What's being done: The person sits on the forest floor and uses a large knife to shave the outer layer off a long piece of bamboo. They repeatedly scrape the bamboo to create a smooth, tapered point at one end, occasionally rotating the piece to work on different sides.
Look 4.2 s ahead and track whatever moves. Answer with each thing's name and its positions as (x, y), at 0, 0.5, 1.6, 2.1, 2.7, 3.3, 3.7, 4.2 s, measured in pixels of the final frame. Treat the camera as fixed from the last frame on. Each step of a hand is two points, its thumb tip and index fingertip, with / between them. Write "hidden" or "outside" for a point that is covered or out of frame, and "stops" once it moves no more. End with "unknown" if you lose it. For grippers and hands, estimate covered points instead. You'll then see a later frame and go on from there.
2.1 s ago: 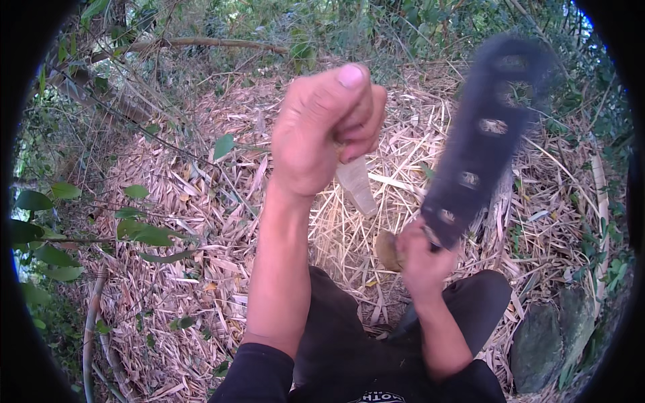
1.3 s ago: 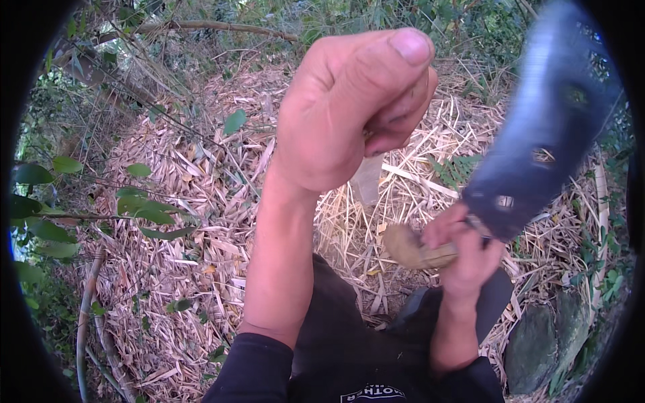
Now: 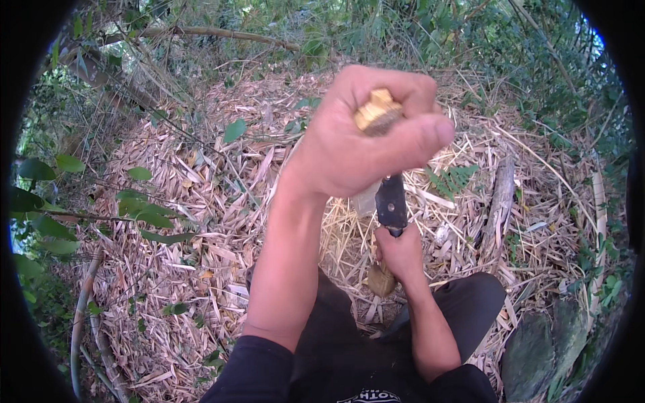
large knife with perforated blade and wooden handle: (391, 210) (385, 212) (366, 195) (358, 188) (360, 206) (369, 219) (339, 199) (343, 204)
long split bamboo slat: (368, 186) (354, 186) (372, 167) (379, 171) (363, 173) (377, 156) (359, 167) (345, 171)
left hand: (453, 127)/(391, 141) (438, 113)/(384, 126) (378, 93)/(321, 119) (369, 84)/(312, 104) (294, 74)/(252, 106) (329, 61)/(296, 83) (312, 45)/(274, 81) (292, 43)/(260, 78)
right hand: (382, 232)/(386, 238) (377, 224)/(384, 232) (363, 224)/(371, 227) (360, 227)/(368, 230) (366, 238)/(374, 238) (367, 241)/(374, 246) (353, 235)/(361, 234) (355, 242)/(360, 242)

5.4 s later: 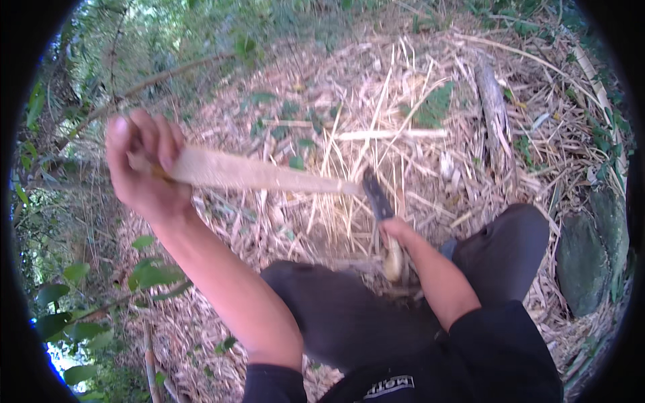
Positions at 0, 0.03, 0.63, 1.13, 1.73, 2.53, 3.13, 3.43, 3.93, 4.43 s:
large knife with perforated blade and wooden handle: (382, 209) (380, 209) (299, 193) (322, 181) (324, 199) (327, 194) (338, 197) (337, 206) (370, 214) (347, 215)
long split bamboo slat: (264, 175) (260, 178) (255, 178) (273, 170) (274, 178) (266, 188) (264, 184) (263, 185) (256, 182) (240, 206)
left hand: (118, 122)/(129, 153) (118, 122)/(130, 153) (118, 127)/(123, 162) (137, 114)/(141, 162) (133, 132)/(133, 174) (114, 153)/(121, 188) (115, 150)/(120, 181) (114, 151)/(118, 177) (108, 142)/(120, 169) (81, 179)/(93, 208)
right hand: (381, 231)/(379, 235) (380, 235)/(377, 239) (320, 228)/(329, 224) (336, 216)/(342, 208) (335, 231)/(341, 224) (342, 225)/(349, 220) (356, 227)/(363, 226) (359, 230)/(363, 227) (378, 231)/(380, 230) (362, 234)/(368, 233)

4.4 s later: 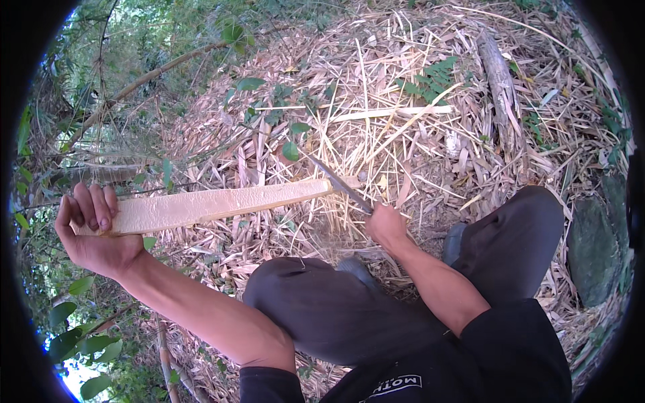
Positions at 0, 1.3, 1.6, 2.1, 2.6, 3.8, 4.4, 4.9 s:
large knife with perforated blade and wooden handle: (356, 197) (342, 171) (264, 110) (282, 157) (302, 146) (382, 202) (374, 191) (346, 170)
long split bamboo slat: (232, 201) (217, 143) (180, 150) (162, 181) (179, 169) (190, 178) (216, 174) (225, 180)
left hand: (64, 197)/(80, 224) (82, 82)/(98, 96) (71, 81)/(105, 100) (65, 144)/(94, 154) (65, 107)/(98, 121) (63, 153)/(81, 164) (68, 155)/(75, 162) (80, 185)/(89, 188)
right hand: (372, 218)/(378, 216) (350, 201)/(361, 207) (292, 181)/(308, 179) (307, 212)/(317, 203) (316, 198)/(328, 197) (383, 219)/(390, 226) (373, 210)/(384, 215) (347, 192)/(354, 192)

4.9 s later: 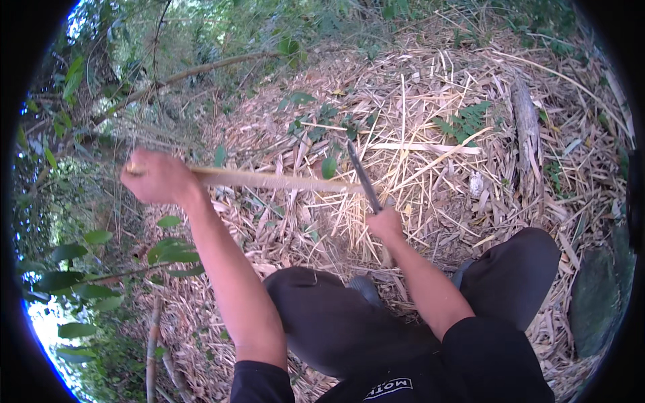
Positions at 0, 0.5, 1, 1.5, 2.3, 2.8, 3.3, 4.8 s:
large knife with perforated blade and wooden handle: (371, 195) (402, 203) (394, 208) (397, 213) (386, 219) (382, 223) (382, 221) (374, 234)
long split bamboo slat: (267, 180) (275, 189) (278, 189) (283, 189) (255, 182) (249, 184) (250, 182) (253, 194)
left hand: (135, 150)/(142, 155) (126, 164)/(134, 169) (133, 171)/(135, 178) (127, 153)/(132, 157) (106, 149)/(130, 148) (121, 136)/(146, 138) (129, 134)/(147, 129) (106, 168)/(137, 176)
right hand: (369, 216)/(375, 217) (377, 221)/(382, 222) (388, 237)/(391, 238) (389, 237)/(394, 235) (388, 240)/(394, 236) (382, 243)/(396, 235) (383, 242)/(398, 235) (349, 216)/(378, 196)

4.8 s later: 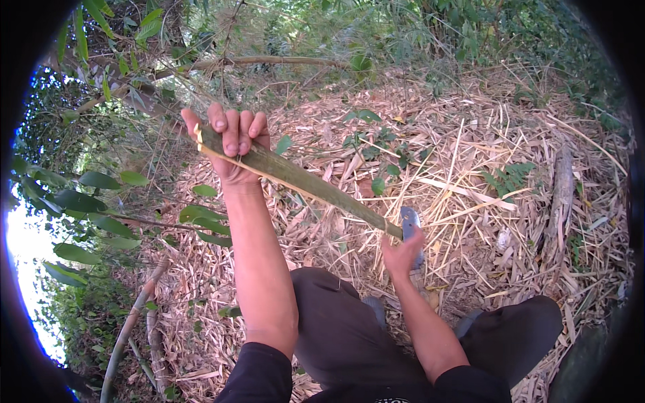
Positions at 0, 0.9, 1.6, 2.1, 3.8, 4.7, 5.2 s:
large knife with perforated blade and wooden handle: (414, 247) (414, 247) (414, 247) (414, 247) (442, 147) (436, 178) (429, 190)
long split bamboo slat: (310, 186) (480, 192) (428, 172) (241, 154) (377, 153) (415, 137) (376, 143)
left hand: (182, 112)/(215, 130) (364, 112)/(350, 124) (304, 111)/(363, 109) (113, 122)/(191, 87) (271, 62)/(288, 61) (348, 66)/(373, 103) (306, 72)/(345, 105)
right hand: (385, 236)/(417, 225) (528, 187)/(500, 174) (492, 194)/(478, 175) (419, 271)/(436, 270) (449, 198)/(462, 195) (433, 222)/(442, 216) (425, 223)/(433, 228)

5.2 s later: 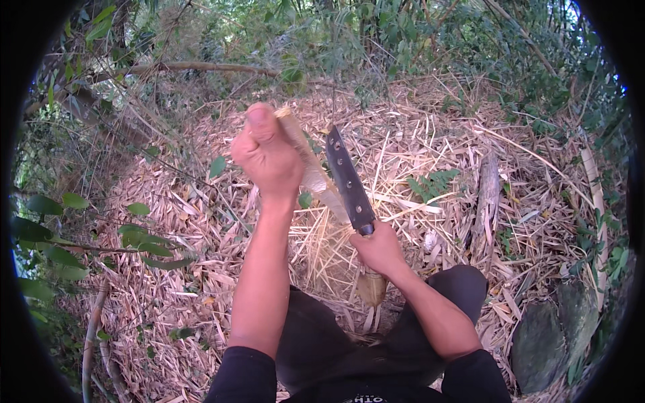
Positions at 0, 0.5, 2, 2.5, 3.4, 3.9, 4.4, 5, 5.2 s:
large knife with perforated blade and wooden handle: (357, 205) (342, 199) (380, 178) (347, 202) (347, 217) (345, 219) (347, 228) (338, 202) (350, 222)
long split bamboo slat: (314, 176) (282, 179) (299, 163) (309, 162) (317, 185) (303, 178) (301, 177) (289, 180) (299, 170)
left hand: (256, 111)/(286, 138) (184, 130)/(235, 130) (267, 77)/(289, 105) (258, 84)/(284, 106) (301, 59)/(315, 89) (285, 63)/(305, 92) (274, 58)/(298, 88) (238, 87)/(273, 107) (223, 95)/(258, 106)
right hand: (354, 235)/(362, 238) (344, 233)/(351, 238) (364, 226)/(365, 233) (354, 228)/(357, 233) (362, 225)/(366, 230) (355, 229)/(362, 232) (354, 233)/(362, 234) (342, 236)/(351, 235) (351, 246)/(359, 245)

